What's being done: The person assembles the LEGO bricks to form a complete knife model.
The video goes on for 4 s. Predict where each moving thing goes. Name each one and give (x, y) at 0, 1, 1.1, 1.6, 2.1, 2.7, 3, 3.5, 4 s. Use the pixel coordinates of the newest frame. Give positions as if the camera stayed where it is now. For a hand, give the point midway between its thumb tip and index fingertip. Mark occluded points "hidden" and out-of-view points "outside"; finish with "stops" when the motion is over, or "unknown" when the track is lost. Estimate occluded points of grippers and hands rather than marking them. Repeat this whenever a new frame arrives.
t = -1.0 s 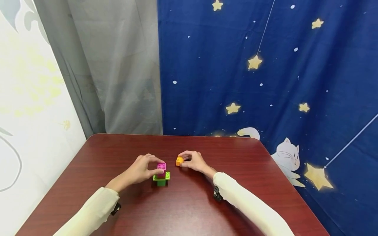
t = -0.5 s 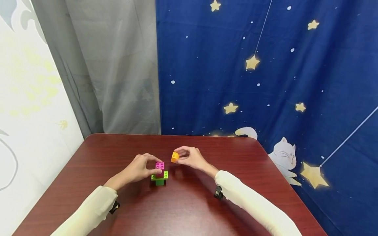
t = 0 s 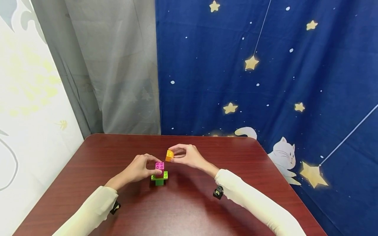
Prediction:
orange curved LEGO brick: (169, 156) (160, 161) (160, 161) (160, 161) (159, 161) (159, 163) (160, 163) (159, 163) (165, 161)
right hand: (166, 156) (155, 163) (155, 163) (155, 163) (154, 162) (154, 164) (154, 165) (154, 165) (162, 164)

